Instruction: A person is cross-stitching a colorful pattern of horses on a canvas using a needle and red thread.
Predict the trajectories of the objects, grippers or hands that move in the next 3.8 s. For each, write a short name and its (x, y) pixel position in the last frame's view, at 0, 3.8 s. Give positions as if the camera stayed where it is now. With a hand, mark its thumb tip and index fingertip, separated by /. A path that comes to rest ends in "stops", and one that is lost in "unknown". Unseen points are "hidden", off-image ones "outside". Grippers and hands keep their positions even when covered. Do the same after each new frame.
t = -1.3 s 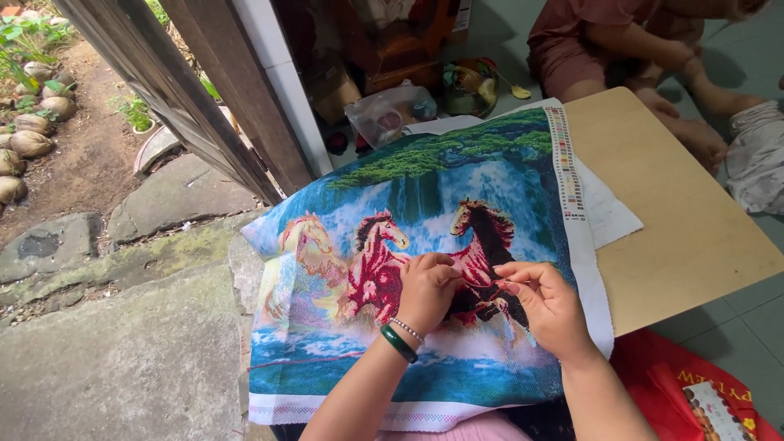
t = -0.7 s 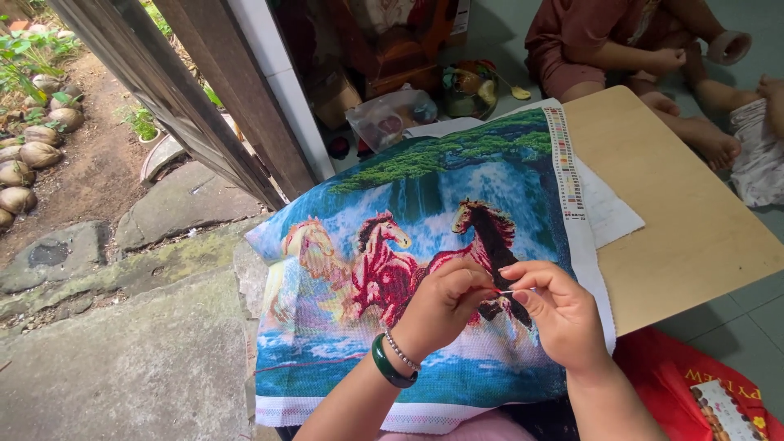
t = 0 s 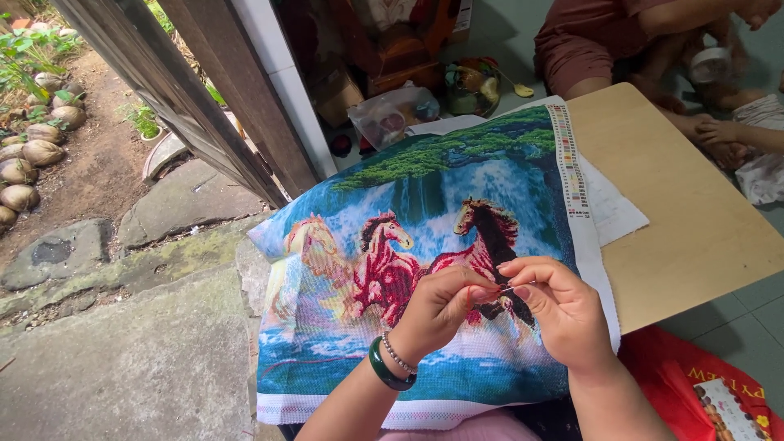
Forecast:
needle with red thread: (505, 289) (630, 392)
left hand: (486, 291)/(494, 289) (461, 361)/(449, 311)
right hand: (518, 289)/(514, 288) (769, 377)/(764, 371)

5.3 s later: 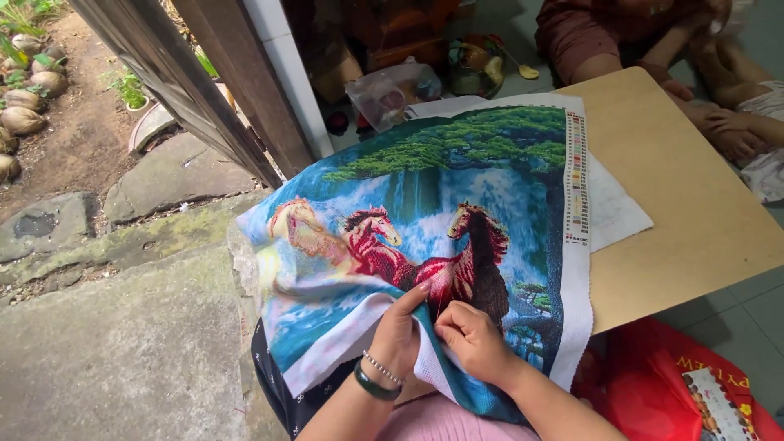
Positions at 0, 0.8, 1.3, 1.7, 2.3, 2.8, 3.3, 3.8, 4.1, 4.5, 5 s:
needle with red thread: (436, 321) (479, 283) (455, 278) (449, 280) (448, 293) stops
left hand: (421, 291)/(424, 296) (427, 291)/(431, 283) (424, 292)/(431, 283) (423, 294)/(430, 283) (431, 296)/(440, 296) (432, 297)/(436, 286) stops
right hand: (442, 330)/(441, 334) (490, 289)/(481, 280) (475, 303)/(455, 276) (461, 301)/(447, 274) (460, 303)/(447, 295) (456, 301)/(450, 292) (457, 298)/(450, 290) (457, 300)/(448, 290) (457, 300)/(448, 290) (456, 300)/(447, 291) (455, 304)/(449, 298)

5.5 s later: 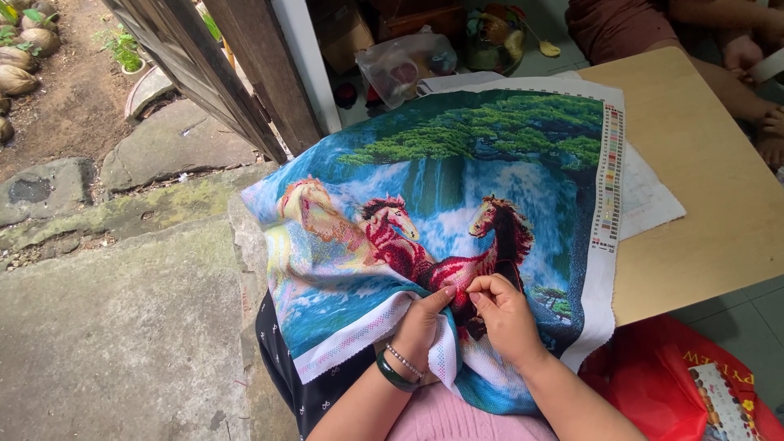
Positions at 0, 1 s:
right hand: (475, 298)/(467, 294) (478, 291)/(470, 276)

